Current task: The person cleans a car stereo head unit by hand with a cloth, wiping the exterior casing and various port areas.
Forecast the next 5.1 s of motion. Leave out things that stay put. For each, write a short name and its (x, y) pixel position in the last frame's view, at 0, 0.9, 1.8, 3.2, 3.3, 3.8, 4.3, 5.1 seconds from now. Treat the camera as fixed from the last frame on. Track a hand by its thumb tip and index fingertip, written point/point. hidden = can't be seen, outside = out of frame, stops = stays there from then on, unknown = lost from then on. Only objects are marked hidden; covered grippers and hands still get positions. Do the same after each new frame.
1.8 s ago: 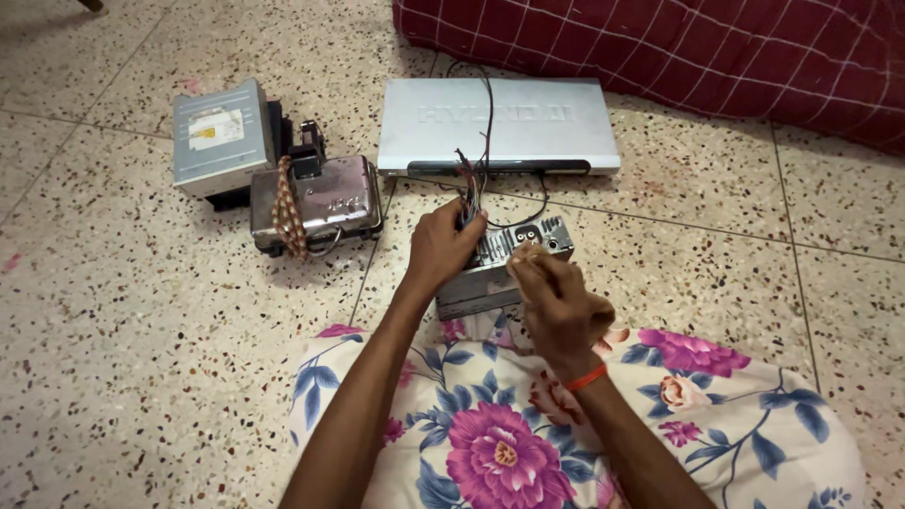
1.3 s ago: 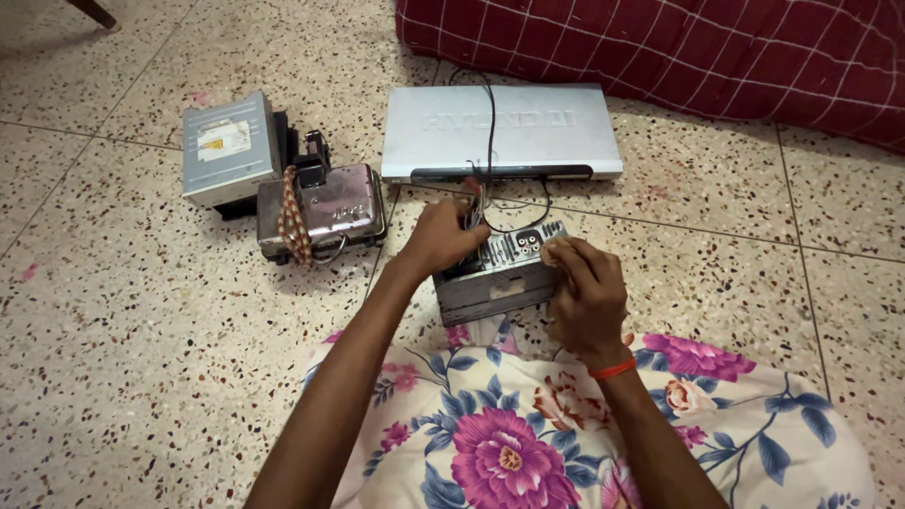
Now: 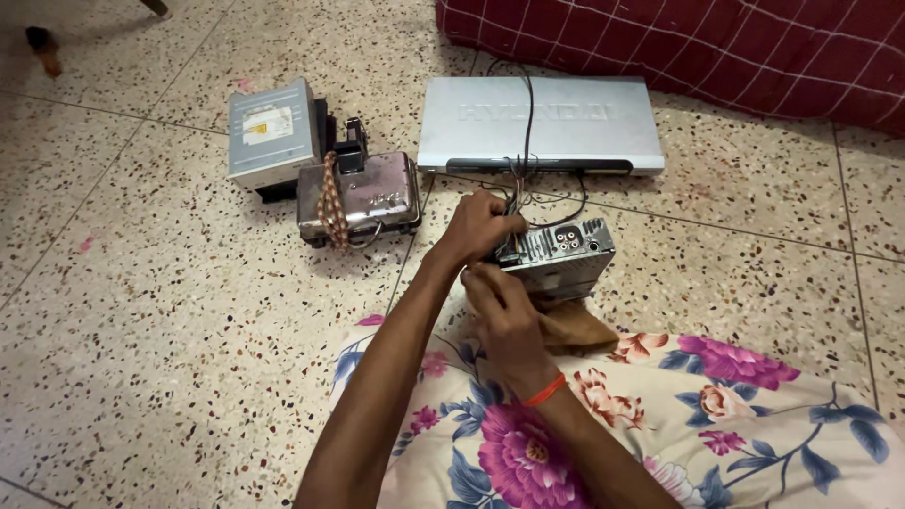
brown cloth: (568, 325) (563, 334) (568, 329) (560, 309) (551, 307) (533, 268) (551, 318) (538, 305)
left hand: (520, 226)/(500, 238) (522, 238)/(489, 239) (512, 220)/(497, 228) (516, 225)/(503, 235) (516, 225)/(502, 237) (520, 208)/(505, 228) (520, 209)/(505, 224) (516, 204)/(507, 217)
right hand: (481, 306)/(469, 273) (473, 299)/(466, 279) (488, 301)/(469, 274) (579, 278)/(575, 259) (560, 276)/(553, 252) (526, 260)/(526, 231) (531, 236)/(527, 221) (529, 252)/(527, 247)

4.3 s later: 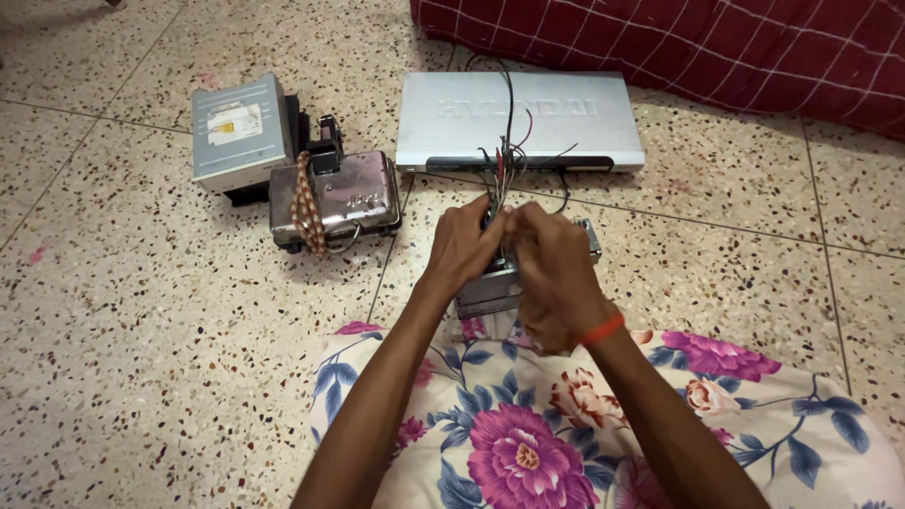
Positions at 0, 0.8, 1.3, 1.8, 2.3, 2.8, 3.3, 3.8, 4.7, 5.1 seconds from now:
brown cloth: (542, 320) (528, 307) (519, 308) (514, 305) (566, 324) (564, 326) (563, 322) (547, 320) (521, 316) (468, 279)
left hand: (506, 209)/(492, 224) (502, 205)/(493, 218) (502, 204)/(494, 220) (498, 201)/(495, 219) (501, 201)/(493, 222) (501, 201)/(495, 220) (467, 272)/(462, 237) (466, 295)/(460, 243) (466, 292)/(452, 234) (473, 276)/(458, 237)
right hand: (518, 236)/(514, 222) (517, 253)/(515, 248) (522, 267)/(516, 264) (513, 274)/(510, 274) (511, 276)/(501, 257) (482, 278)/(477, 266) (488, 282)/(476, 265) (463, 282)/(455, 259) (458, 299)/(450, 252) (471, 271)/(463, 252)

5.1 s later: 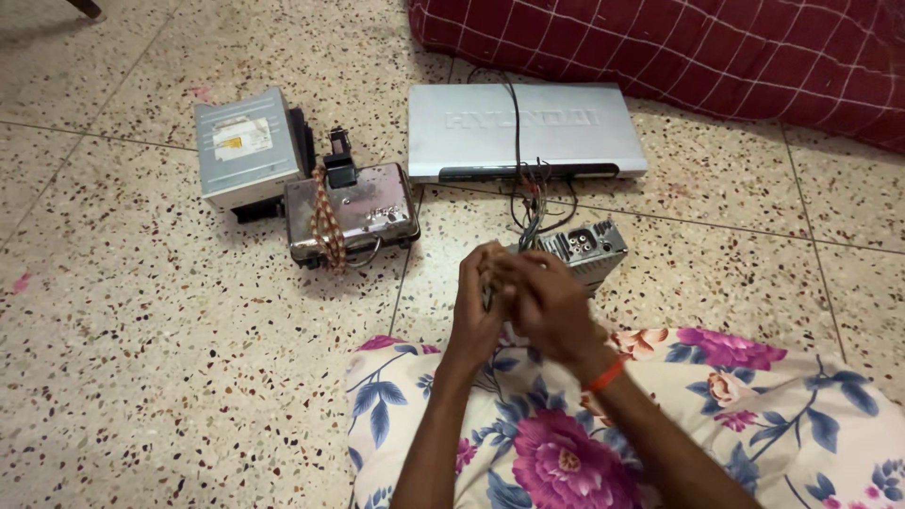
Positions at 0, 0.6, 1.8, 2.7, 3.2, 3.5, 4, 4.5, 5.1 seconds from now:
brown cloth: (509, 287) (539, 307) (560, 341) (548, 332) stops
left hand: (512, 283)/(492, 246) (491, 270)/(490, 260) (513, 290)/(511, 250) (503, 265)/(507, 246) (501, 264)/(493, 246) (495, 260)/(492, 248) (485, 258)/(487, 244) (496, 274)/(491, 248) (496, 255)/(493, 246)
right hand: (516, 278)/(508, 260) (553, 227)/(564, 253) (558, 217)/(563, 238) (524, 278)/(548, 251) stops

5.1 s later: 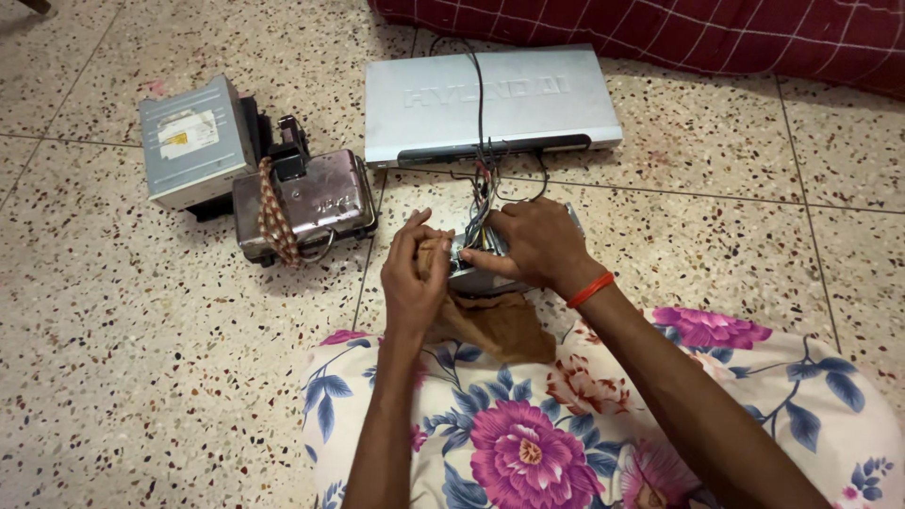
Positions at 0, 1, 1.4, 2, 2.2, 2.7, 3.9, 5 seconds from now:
brown cloth: (489, 320) (497, 321) (490, 320) (493, 319) (487, 323) (494, 323) (504, 323) (438, 294)
left hand: (436, 242)/(433, 233) (442, 248)/(436, 240) (429, 246)/(438, 237) (436, 253)/(426, 242) (432, 262)/(425, 257) (436, 280)/(440, 249) (452, 252)/(444, 236) (392, 292)/(383, 258)

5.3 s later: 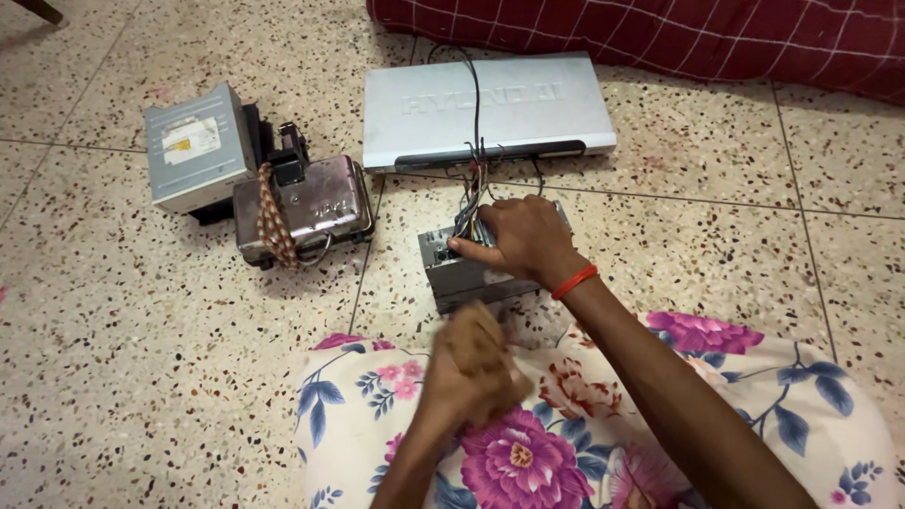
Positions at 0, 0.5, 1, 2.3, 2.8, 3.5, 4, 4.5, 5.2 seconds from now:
brown cloth: (479, 356) (511, 390) (504, 418) (435, 231) (450, 247) (430, 233) (428, 232) (453, 241) (440, 211)
left hand: (510, 368)/(492, 349) (509, 422)/(500, 399) (507, 439)/(484, 408) (433, 220)/(437, 228) (449, 247)/(442, 233) (431, 222)/(430, 212) (429, 229)/(428, 222) (466, 241)/(444, 222) (427, 194)/(441, 204)
right hand: (453, 245)/(495, 234) (455, 247)/(493, 234) (454, 250)/(500, 241) (474, 239)/(490, 242) (473, 235)/(489, 238) (476, 229)/(493, 239) (505, 216)/(517, 232) (510, 209)/(522, 230) (512, 214)/(522, 226)

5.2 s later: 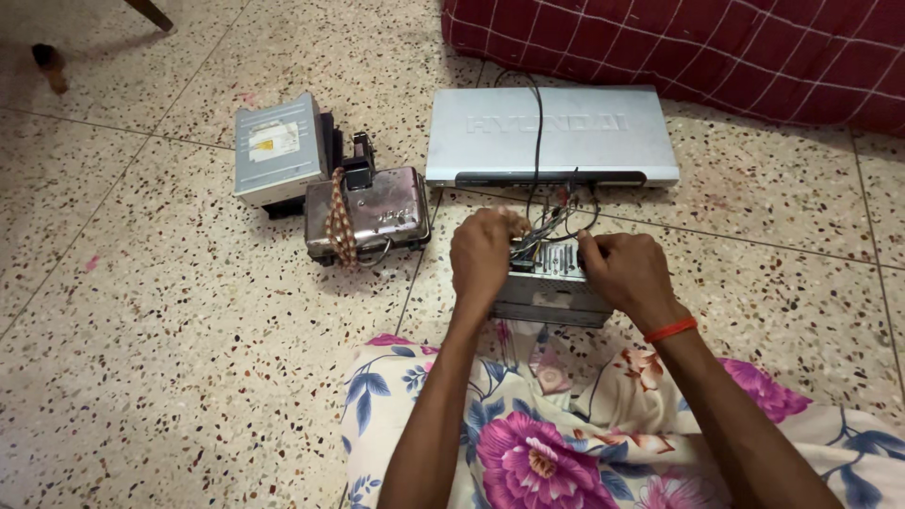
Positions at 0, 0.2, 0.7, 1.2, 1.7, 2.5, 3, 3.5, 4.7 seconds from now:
brown cloth: (509, 225) (499, 221) (495, 264) (497, 237) (522, 250) (504, 285) (495, 293) (491, 281) (506, 302)
left hand: (499, 207)/(509, 218) (486, 212)/(504, 222) (539, 260)/(523, 242) (495, 235)/(506, 232) (543, 264)/(517, 219) (542, 299)/(537, 279) (535, 295)/(538, 273) (503, 292)/(505, 269) (587, 299)/(573, 243)

